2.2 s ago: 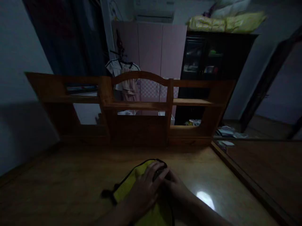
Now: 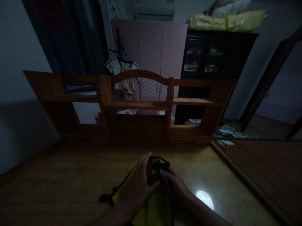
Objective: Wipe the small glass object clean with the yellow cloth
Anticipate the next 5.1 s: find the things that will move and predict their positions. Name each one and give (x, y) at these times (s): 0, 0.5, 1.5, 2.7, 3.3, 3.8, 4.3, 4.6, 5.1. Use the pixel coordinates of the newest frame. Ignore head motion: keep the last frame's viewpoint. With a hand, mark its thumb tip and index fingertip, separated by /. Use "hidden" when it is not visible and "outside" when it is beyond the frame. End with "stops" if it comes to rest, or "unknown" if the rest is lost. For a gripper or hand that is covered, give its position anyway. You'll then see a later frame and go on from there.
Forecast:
small glass object: (153, 170) (159, 175) (158, 175) (160, 172) (158, 170) (156, 172) (158, 173) (160, 177) (158, 177)
left hand: (158, 176)/(150, 154) (155, 180)/(164, 166) (150, 181)/(162, 164) (152, 184)/(167, 169) (153, 183)/(163, 166) (151, 185)/(162, 166) (153, 188)/(166, 170) (153, 187)/(169, 177) (154, 191)/(168, 176)
right hand: (161, 170)/(157, 166) (161, 176)/(156, 166) (163, 171)/(157, 170) (163, 172)/(158, 165) (160, 175)/(157, 166) (158, 182)/(156, 162) (158, 177)/(156, 166) (160, 175)/(157, 166) (163, 173)/(156, 173)

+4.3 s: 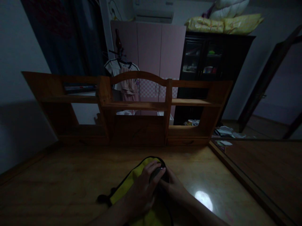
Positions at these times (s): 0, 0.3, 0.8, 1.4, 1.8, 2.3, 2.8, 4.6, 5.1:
small glass object: (157, 174) (158, 177) (156, 177) (156, 176) (156, 175) (157, 177) (155, 174) (144, 163) (145, 164)
left hand: (151, 188)/(164, 171) (151, 188)/(167, 177) (153, 192)/(166, 176) (151, 192)/(165, 175) (153, 189)/(165, 174) (152, 190)/(167, 177) (151, 190)/(163, 170) (150, 165)/(142, 153) (147, 167)/(143, 152)
right hand: (157, 177)/(155, 166) (159, 176)/(155, 166) (161, 174)/(154, 174) (156, 179)/(153, 167) (160, 186)/(153, 168) (156, 178)/(153, 168) (155, 180)/(153, 168) (159, 169)/(154, 167) (158, 170)/(156, 170)

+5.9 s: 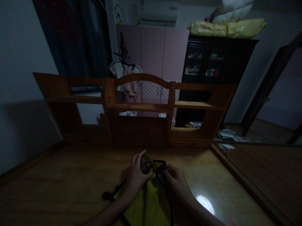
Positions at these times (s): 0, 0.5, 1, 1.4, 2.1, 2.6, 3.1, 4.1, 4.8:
small glass object: (146, 165) (140, 159) (149, 166) (152, 169) (156, 175) stops
yellow cloth with dark trim: (147, 198) (142, 193) (143, 194) (143, 194) (140, 193) stops
left hand: (149, 169)/(146, 151) (144, 162)/(140, 148) (153, 171)/(150, 152) (153, 175)/(154, 154) (154, 185)/(161, 162) (155, 186)/(159, 160) (155, 185)/(157, 158) stops
right hand: (163, 171)/(160, 171) (165, 173)/(159, 171) (166, 167)/(161, 166) (163, 168)/(161, 168) (160, 175)/(157, 165) stops

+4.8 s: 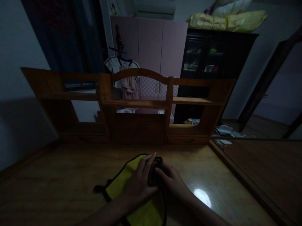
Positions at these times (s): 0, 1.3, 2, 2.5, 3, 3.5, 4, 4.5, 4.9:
left hand: (154, 181)/(155, 154) (153, 182)/(157, 156) (155, 184)/(160, 158) (155, 185)/(161, 160) (154, 187)/(161, 162) (155, 187)/(162, 162) (155, 187)/(165, 169) (155, 186)/(164, 169) (156, 184)/(163, 165)
right hand: (157, 169)/(153, 162) (158, 168)/(153, 163) (159, 174)/(153, 165) (159, 176)/(154, 164) (159, 181)/(155, 164) (162, 176)/(155, 164) (159, 172)/(155, 165) (162, 173)/(156, 171) (159, 175)/(155, 163)

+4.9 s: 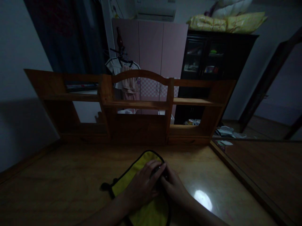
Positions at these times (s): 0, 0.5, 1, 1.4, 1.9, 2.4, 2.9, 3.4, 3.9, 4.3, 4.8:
left hand: (157, 185)/(165, 166) (160, 193)/(162, 162) (159, 190)/(161, 161) (159, 189)/(156, 158) (157, 182)/(152, 155) (157, 185)/(168, 171) (157, 187)/(165, 166) (153, 186)/(163, 168) (155, 179)/(168, 171) (157, 186)/(167, 168) (151, 184)/(168, 169)
right hand: (160, 176)/(156, 164) (161, 175)/(158, 161) (162, 172)/(157, 168) (164, 167)/(158, 167) (160, 171)/(155, 165) (162, 171)/(158, 165) (165, 170)/(164, 171) (162, 171)/(159, 165) (162, 173)/(159, 163) (163, 170)/(159, 169) (161, 171)/(158, 163)

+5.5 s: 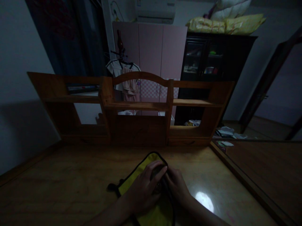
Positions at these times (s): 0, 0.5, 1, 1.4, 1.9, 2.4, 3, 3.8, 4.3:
left hand: (159, 190)/(166, 169) (159, 183)/(157, 160) (159, 185)/(164, 168) (156, 183)/(168, 171) (155, 182)/(167, 170) (154, 185)/(167, 169) (157, 184)/(162, 164) (160, 184)/(161, 162) (156, 182)/(159, 162)
right hand: (163, 171)/(158, 169) (162, 165)/(158, 165) (160, 178)/(156, 167) (162, 171)/(157, 168) (162, 169)/(158, 162) (160, 171)/(158, 164) (163, 171)/(159, 165) (164, 169)/(161, 174) (161, 176)/(157, 161)

